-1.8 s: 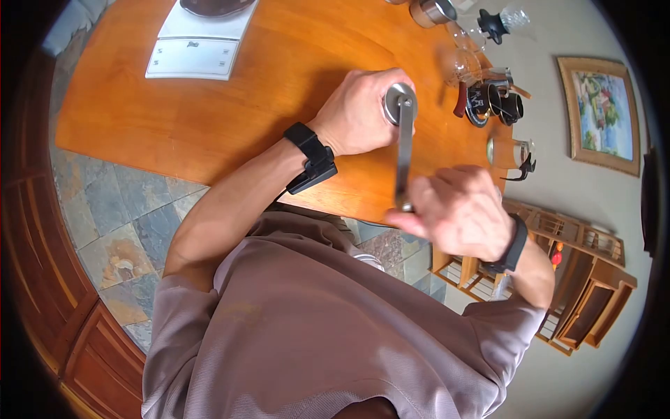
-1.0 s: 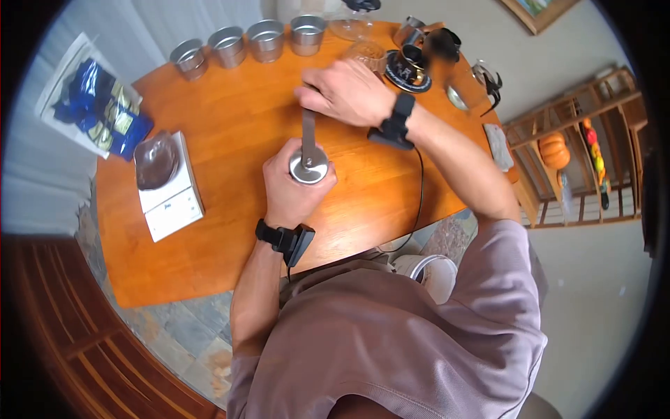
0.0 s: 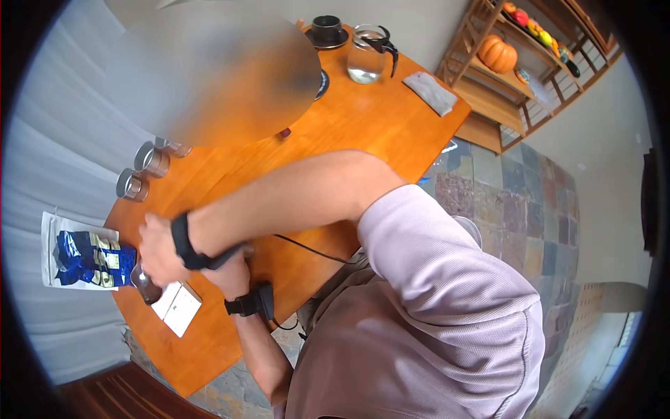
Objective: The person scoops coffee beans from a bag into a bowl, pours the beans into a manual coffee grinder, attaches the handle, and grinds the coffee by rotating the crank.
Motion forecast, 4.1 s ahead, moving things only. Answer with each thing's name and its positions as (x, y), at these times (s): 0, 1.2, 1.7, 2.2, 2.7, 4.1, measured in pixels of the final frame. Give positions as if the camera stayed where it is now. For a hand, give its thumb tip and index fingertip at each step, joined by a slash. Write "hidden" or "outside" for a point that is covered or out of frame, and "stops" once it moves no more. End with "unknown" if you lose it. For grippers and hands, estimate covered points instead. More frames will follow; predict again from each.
steel manual coffee grinder with crank: hidden hidden (242, 217) (263, 229) (253, 225) (257, 227)
left hand: (232, 238)/(216, 229) (228, 228)/(211, 227) (258, 214)/(243, 211) (257, 216)/(246, 210) (268, 219)/(252, 216) (270, 221)/(251, 218)
right hand: (164, 275)/(168, 263) (162, 272)/(167, 265) (215, 301)/(222, 280) (206, 228)/(207, 211) (202, 186)/(219, 168) (190, 198)/(211, 184)

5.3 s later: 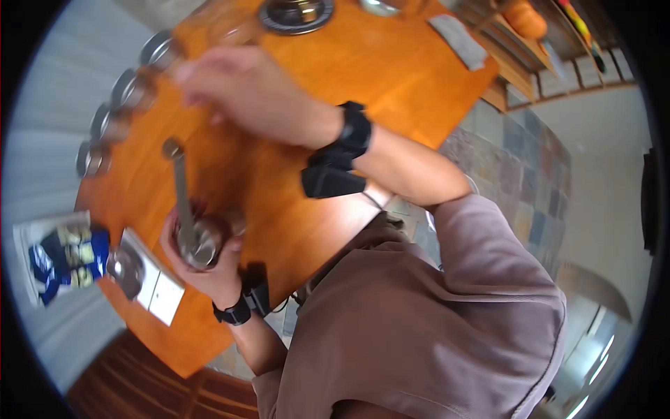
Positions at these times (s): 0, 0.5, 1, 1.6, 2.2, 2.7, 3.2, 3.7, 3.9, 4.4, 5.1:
steel manual coffee grinder with crank: (205, 239) (209, 227) (209, 227) (209, 227) (203, 227) (196, 228) (198, 231) (205, 240) stops
left hand: (238, 234)/(174, 208) (345, 215)/(322, 207) (334, 196)/(345, 204) (256, 246)/(213, 234) (223, 212)/(196, 204) (218, 212)/(194, 204) (218, 210)/(191, 202) (198, 271)/(157, 287) (323, 265)/(295, 250) (334, 246)/(314, 228) (344, 253)/(310, 244)
right hand: (178, 76)/(189, 100) (227, 73)/(224, 97) (246, 101)/(244, 94) (270, 97)/(241, 91) (175, 97)/(165, 102) (181, 131)/(179, 139) (189, 149)/(189, 142) (251, 62)/(242, 73) (255, 80)/(249, 93) (238, 106)/(234, 120) (253, 103)/(230, 127)

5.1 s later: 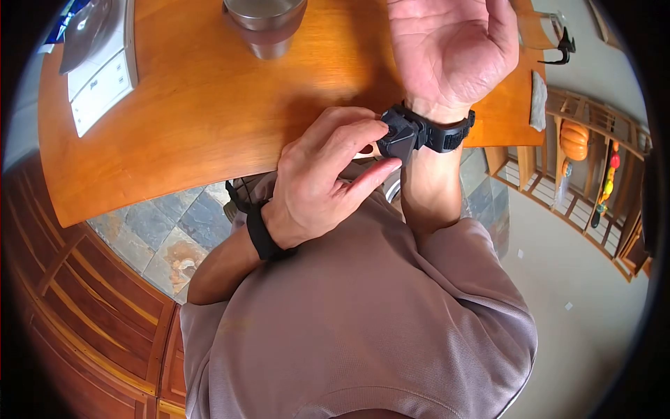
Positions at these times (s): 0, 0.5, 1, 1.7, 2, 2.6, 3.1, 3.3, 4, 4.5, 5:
left hand: (389, 165)/(382, 125) (380, 160)/(369, 138) (383, 159)/(366, 125) (357, 130)/(370, 122) (358, 136)/(372, 125) (356, 126)/(373, 113) (359, 131)/(375, 115) (356, 129)/(376, 112) (382, 151)/(396, 121) (388, 158)/(406, 123) (377, 153)/(397, 122)
right hand: outside outside (569, 62)/(535, 43) (561, 204)/(506, 118) (559, 208)/(498, 120) (562, 194)/(494, 106) (563, 197)/(493, 106) (563, 192)/(493, 109) (590, 165)/(531, 115) (588, 145)/(531, 112) (579, 141)/(521, 106)

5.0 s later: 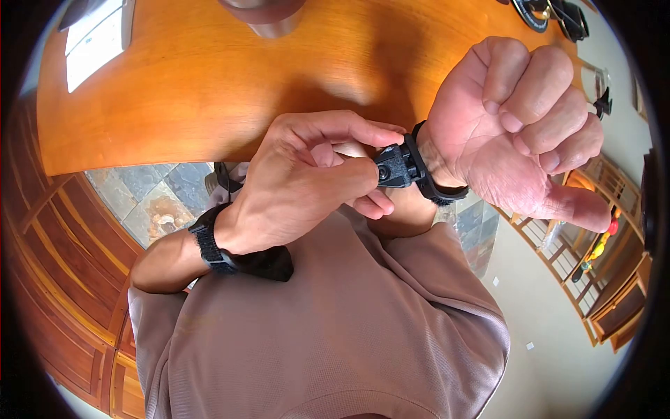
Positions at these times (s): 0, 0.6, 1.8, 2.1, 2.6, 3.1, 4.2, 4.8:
steel manual coffee grinder with crank: (266, 10) (266, 10) (266, 10) outside outside outside (368, 37) outside
left hand: (360, 166)/(393, 136) (367, 160)/(387, 140) (169, 8)/outside (342, 1)/outside (367, 2)/outside (385, 43)/(378, 7) (377, 78)/(377, 37) (391, 34)/outside

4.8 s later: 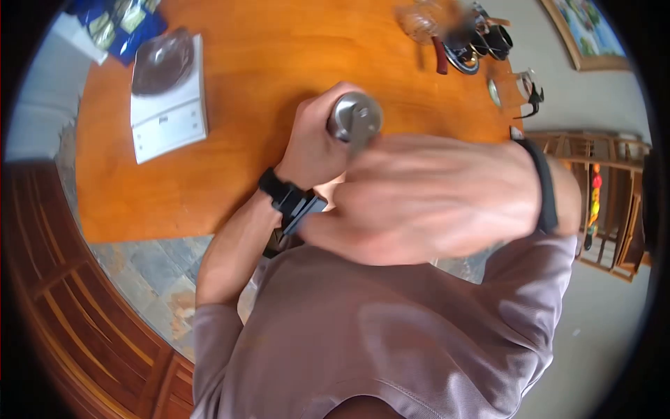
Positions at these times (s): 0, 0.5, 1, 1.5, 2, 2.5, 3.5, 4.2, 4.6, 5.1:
steel manual coffee grinder with crank: (354, 117) (333, 103) (329, 106) (330, 93) (326, 100) (320, 94) (335, 114) (339, 90) (325, 100) (335, 110)
left hand: (384, 132)/(370, 112) (361, 123)/(351, 101) (359, 119)/(350, 105) (359, 99)/(342, 77) (354, 108)/(340, 88) (348, 106)/(334, 88) (357, 121)/(351, 111) (372, 117)/(363, 100) (349, 108)/(332, 84) (363, 121)/(348, 106)
right hand: (372, 228)/(370, 208) (406, 69)/(420, 67) (250, 84)/(246, 62) (393, 204)/(387, 177) (344, 22)/(350, 7) (336, 200)/(328, 185) (266, 136)/(271, 117) (305, 191)/(309, 166) (413, 84)/(418, 75) (261, 141)/(273, 114)

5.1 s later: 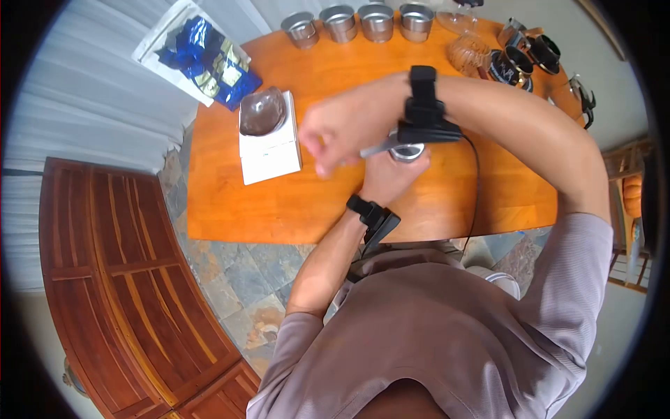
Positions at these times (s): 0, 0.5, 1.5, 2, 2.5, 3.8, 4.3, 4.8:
steel manual coffee grinder with crank: (406, 148) (414, 137) (405, 147) (418, 154) (413, 149) stops
left hand: (425, 155)/(412, 144) (435, 147)/(421, 130) (425, 151)/(407, 132) (425, 162)/(416, 143) (427, 146)/(402, 122) (352, 211)/(351, 189) (343, 210)/(341, 195) (332, 220)/(331, 204)
right hand: (333, 169)/(343, 151) (435, 222)/(431, 208) (445, 104)/(451, 97) (361, 128)/(373, 119) (469, 315)/(462, 293) (438, 411)/(429, 389) (460, 366)/(440, 357) (446, 376)/(428, 370)

